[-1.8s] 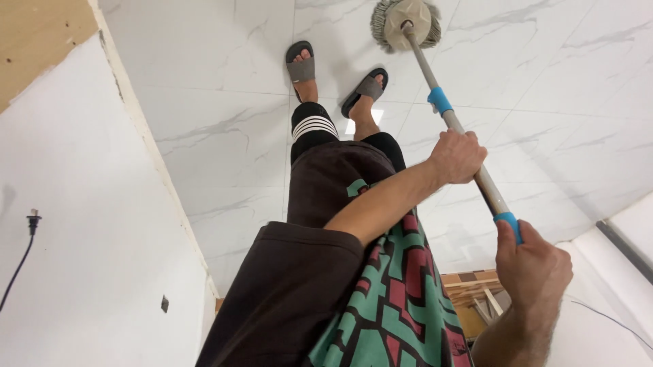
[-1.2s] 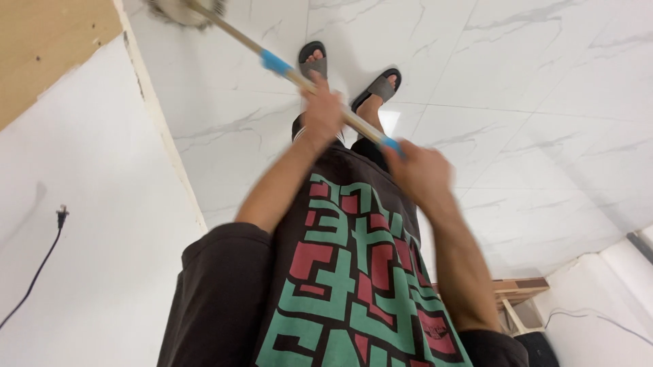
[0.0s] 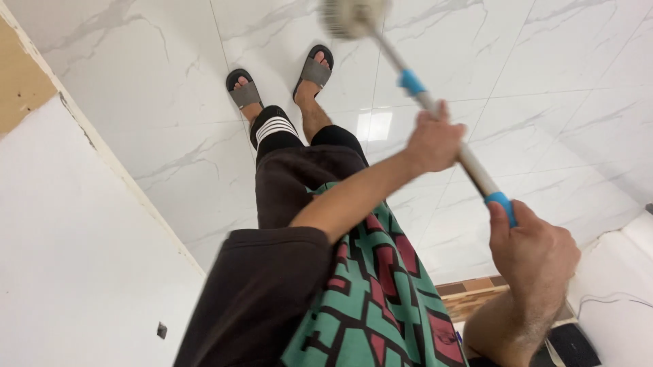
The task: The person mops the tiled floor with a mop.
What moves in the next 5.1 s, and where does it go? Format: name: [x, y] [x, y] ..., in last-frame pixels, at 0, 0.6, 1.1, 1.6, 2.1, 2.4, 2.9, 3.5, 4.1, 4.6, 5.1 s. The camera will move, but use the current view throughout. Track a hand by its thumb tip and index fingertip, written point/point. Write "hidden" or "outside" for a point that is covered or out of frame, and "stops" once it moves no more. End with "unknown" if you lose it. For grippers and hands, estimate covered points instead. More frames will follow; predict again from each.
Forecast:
spin mop with metal handle and blue grips: [411, 83] [217, 62] [436, 54] [94, 30] [328, 50] [221, 54] [178, 90] [404, 126] [380, 105] [291, 115] [223, 116]
left hand: [449, 154]/[449, 136] [287, 102]/[273, 88] [467, 127]/[471, 113] [205, 72]/[194, 57] [384, 122]/[389, 111] [301, 124]/[301, 112] [256, 127]/[248, 112] [435, 180]/[433, 167] [424, 158]/[421, 144] [345, 161]/[345, 147] [297, 152]/[292, 141]
right hand: [487, 199]/[501, 213] [327, 129]/[340, 130] [503, 181]/[511, 201] [217, 97]/[239, 100] [417, 181]/[433, 205] [321, 161]/[337, 171] [287, 146]/[302, 150] [476, 229]/[481, 235] [464, 198]/[475, 203] [369, 202]/[379, 201] [317, 199]/[332, 193]

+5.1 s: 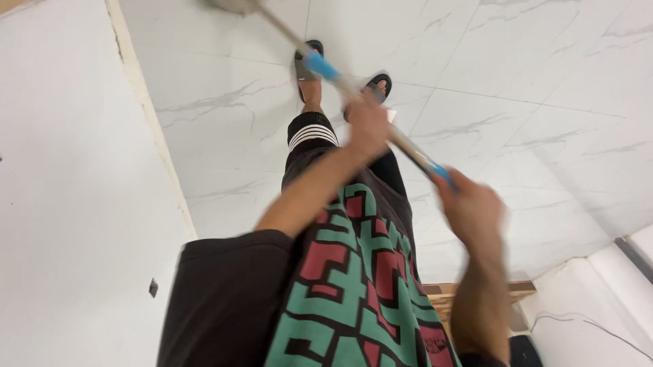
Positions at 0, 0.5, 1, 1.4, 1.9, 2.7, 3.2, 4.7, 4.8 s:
spin mop with metal handle and blue grips: [321, 66] [403, 97] [263, 80] [486, 156] [347, 121] [386, 149] [288, 125] [491, 149] [450, 139]
left hand: [381, 125]/[376, 112] [437, 169]/[436, 152] [308, 122]/[300, 105] [498, 203]/[498, 193] [373, 152]/[370, 139] [417, 195]/[417, 180] [349, 161]/[344, 153] [492, 205]/[494, 193] [457, 191]/[457, 179]
right hand: [435, 177]/[446, 174] [469, 230]/[480, 225] [355, 155]/[365, 156] [540, 256]/[546, 264] [417, 191]/[422, 190] [450, 244]/[454, 247] [385, 205]/[398, 206] [526, 261]/[532, 271] [505, 244]/[510, 250]

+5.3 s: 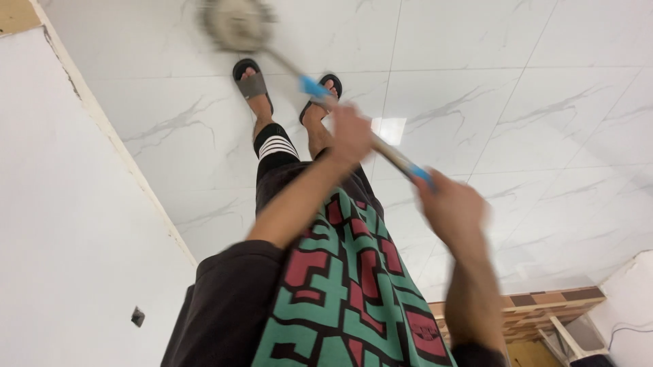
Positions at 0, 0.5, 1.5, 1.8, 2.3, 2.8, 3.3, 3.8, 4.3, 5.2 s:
spin mop with metal handle and blue grips: [314, 89] [314, 77] [325, 59] [122, 27] [471, 78] [236, 44] [524, 24] outside outside outside
left hand: [369, 136]/[364, 129] [366, 140]/[366, 131] [378, 150]/[376, 135] [221, 84]/[214, 72] [498, 159]/[499, 146] [306, 103]/[295, 84] [544, 119]/[546, 96] [238, 47]/[227, 26] [469, 43]/[473, 16] outside
right hand: [414, 177]/[427, 178] [390, 189]/[402, 193] [401, 218]/[416, 219] [253, 114]/[276, 123] [564, 212]/[580, 241] [354, 121]/[368, 129] [626, 167]/[634, 198] [268, 42]/[295, 58] [546, 69]/[569, 105] outside

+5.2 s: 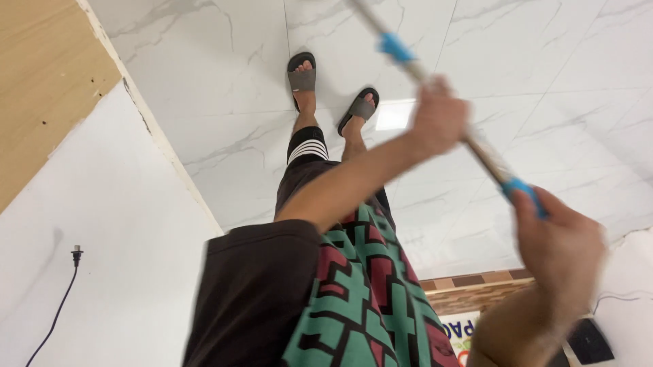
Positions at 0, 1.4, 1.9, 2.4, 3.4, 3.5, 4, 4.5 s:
spin mop with metal handle and blue grips: [396, 49] [442, 100] [296, 101] [437, 124] [371, 133] [383, 139] [229, 137] [412, 147]
left hand: [452, 126]/[452, 114] [472, 151]/[473, 140] [341, 128]/[333, 117] [466, 170]/[467, 161] [410, 176]/[411, 163] [415, 183]/[417, 172] [274, 152]/[268, 140] [447, 186]/[446, 177]
right hand: [512, 187]/[524, 188] [502, 190]/[510, 206] [371, 149]/[381, 155] [487, 209]/[498, 226] [422, 218]/[436, 225] [426, 224]/[438, 235] [292, 174]/[306, 175] [469, 229]/[480, 233]

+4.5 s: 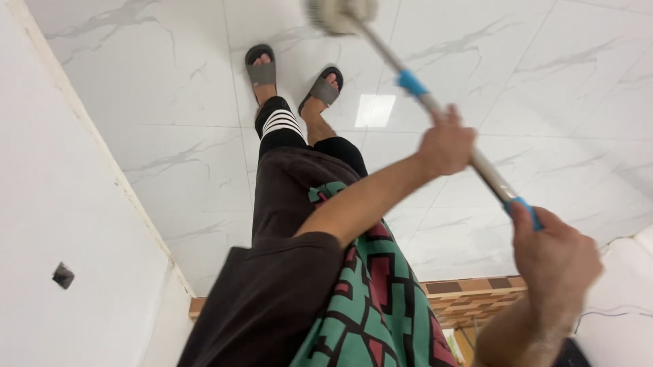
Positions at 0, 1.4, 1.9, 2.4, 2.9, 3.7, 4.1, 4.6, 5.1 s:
spin mop with metal handle and blue grips: [411, 84] [309, 104] [259, 70] [220, 48] [319, 65] [301, 59] outside [363, 129] outside
left hand: [456, 151]/[455, 138] [355, 168]/[354, 156] [339, 129]/[333, 113] [300, 109]/[297, 99] [377, 132]/[375, 121] [217, 167]/[202, 165] [250, 152]/[237, 144] [235, 201]/[228, 195] [196, 199]/[187, 190]
right hand: [507, 202]/[521, 211] [390, 218]/[397, 221] [370, 174]/[387, 173] [327, 158]/[338, 159] [397, 199]/[417, 201] [405, 150]/[406, 121] [334, 101]/[338, 68] [438, 235]/[448, 206] [292, 83]/[302, 47]

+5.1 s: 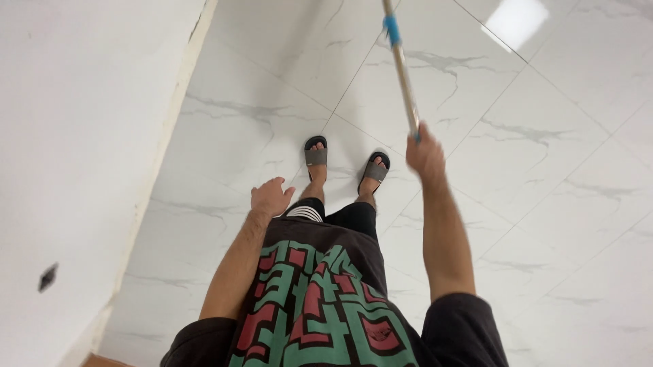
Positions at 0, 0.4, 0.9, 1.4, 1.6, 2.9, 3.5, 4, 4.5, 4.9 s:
spin mop with metal handle and blue grips: [392, 31] [399, 222] [475, 65] [436, 191] [520, 104] [487, 184] [551, 121] [439, 249] [545, 105] [446, 239]
left hand: [292, 190]/[281, 183] [288, 176]/[276, 167] [331, 176]/[319, 165] [343, 170]/[331, 156] [347, 180]/[333, 166] [410, 190]/[395, 177] [404, 191]/[388, 176] [409, 195]/[396, 184] [392, 187]/[377, 176] [399, 185]/[384, 176]
right hand: [410, 145]/[422, 132] [395, 312]/[408, 302] [445, 157]/[456, 151] [412, 276]/[423, 269] [491, 157]/[500, 154] [460, 267]/[463, 262] [526, 178]/[521, 180] [438, 332]/[438, 326] [530, 143]/[522, 147] [455, 322]/[458, 317]

